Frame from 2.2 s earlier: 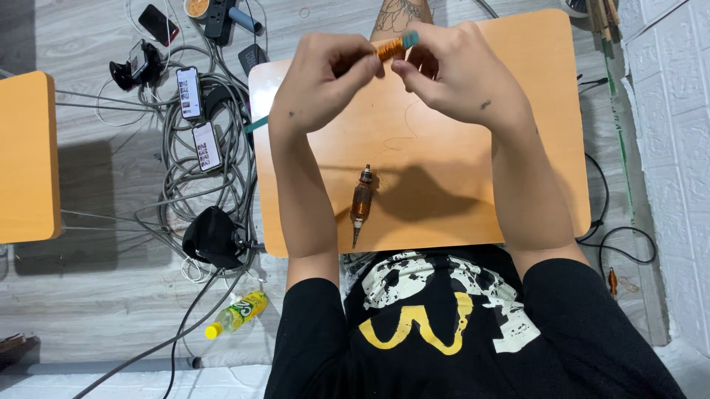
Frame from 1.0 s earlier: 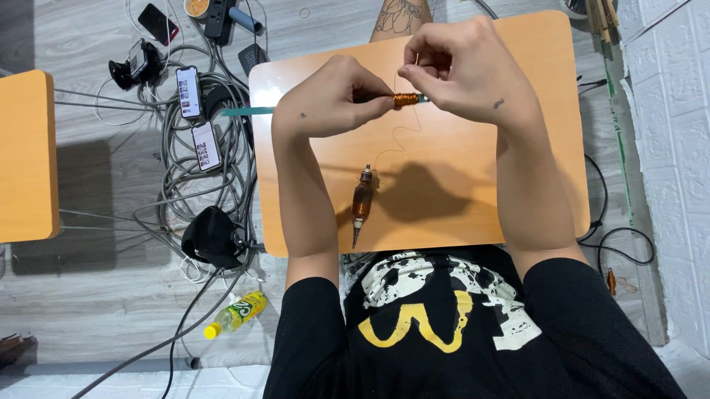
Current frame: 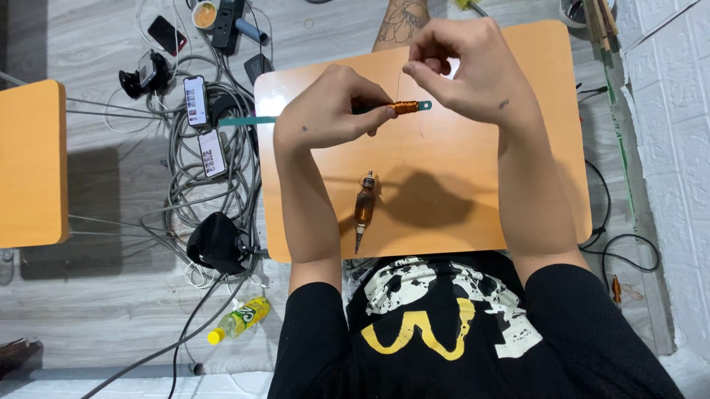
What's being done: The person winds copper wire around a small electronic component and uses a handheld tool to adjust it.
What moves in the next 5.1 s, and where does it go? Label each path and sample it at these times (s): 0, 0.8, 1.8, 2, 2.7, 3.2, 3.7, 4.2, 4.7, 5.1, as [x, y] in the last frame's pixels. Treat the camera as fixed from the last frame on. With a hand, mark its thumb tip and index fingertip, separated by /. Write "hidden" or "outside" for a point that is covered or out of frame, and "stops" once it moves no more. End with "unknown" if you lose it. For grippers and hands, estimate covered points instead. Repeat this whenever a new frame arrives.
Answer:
teal blade with copper winding: [327, 113] [344, 113] [337, 121] [328, 111] [323, 104] [318, 99] [326, 93] [319, 113] [326, 95] [336, 122]
thin copper wire strand: [399, 81] [393, 91] [394, 102] [408, 118] [403, 106] [403, 104] [416, 119] [423, 123] [417, 127] [402, 144]
left hand: [388, 112]/[384, 128] [392, 118]/[386, 134] [398, 131]/[380, 142] [401, 105]/[384, 127] [398, 89]/[395, 106] [387, 63]/[390, 67] [373, 66]/[376, 84] [390, 107]/[374, 128] [375, 63]/[370, 81] [386, 139]/[383, 144]
right hand: [412, 64]/[421, 69] [395, 73]/[401, 76] [400, 89]/[403, 90] [407, 89]/[410, 94] [402, 81]/[405, 87] [394, 76]/[400, 79] [401, 81]/[401, 85] [400, 78]/[407, 80] [400, 86]/[405, 88] [389, 107]/[399, 110]

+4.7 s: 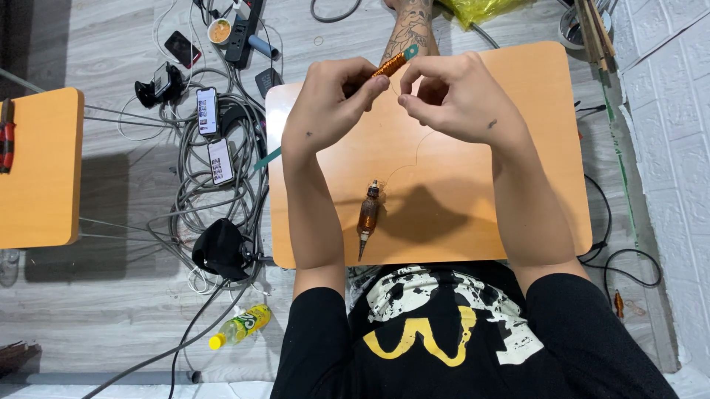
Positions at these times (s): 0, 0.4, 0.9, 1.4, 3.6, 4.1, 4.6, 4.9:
teal blade with copper winding: [337, 107] [346, 132] [332, 120] [355, 123] [328, 104] [327, 107] [326, 99] [331, 101]
thin copper wire strand: [422, 139] [407, 154] [421, 135] [402, 142] [392, 113] [393, 116] [388, 110] [395, 114]
left hand: [384, 79]/[379, 96] [393, 149]/[389, 154] [395, 94]/[376, 115] [401, 121]/[398, 137] [381, 80]/[371, 92] [382, 84]/[369, 97] [377, 73]/[366, 90] [383, 78]/[371, 94]
right hand: [406, 100]/[411, 102] [396, 119]/[405, 123] [407, 104]/[411, 107] [401, 100]/[403, 100] unknown

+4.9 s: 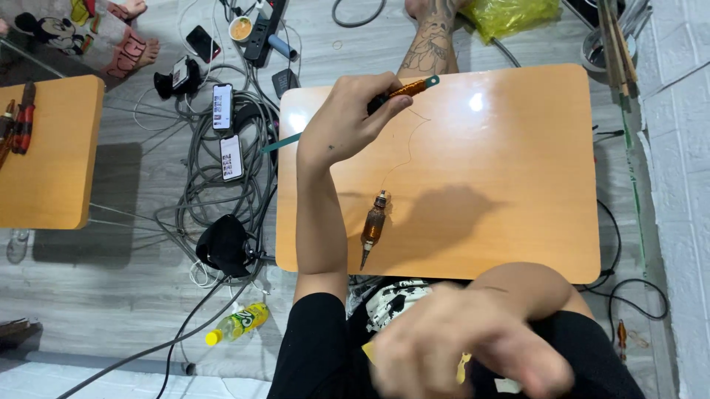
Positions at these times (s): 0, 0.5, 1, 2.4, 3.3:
teal blade with copper winding: [353, 114] [354, 110] [376, 116] [355, 170] [329, 157]
thin copper wire strand: [416, 131] [416, 127] [418, 146] [420, 149] [415, 156]
left hand: [407, 95]/[393, 109] [399, 91]/[393, 104] [431, 107]/[426, 109] [399, 181]/[394, 193] [374, 142]/[374, 154]
right hand: [536, 387]/[459, 393] [471, 393]/outside [426, 134]/[423, 108] [427, 125]/[432, 135] [429, 167]/[427, 176]

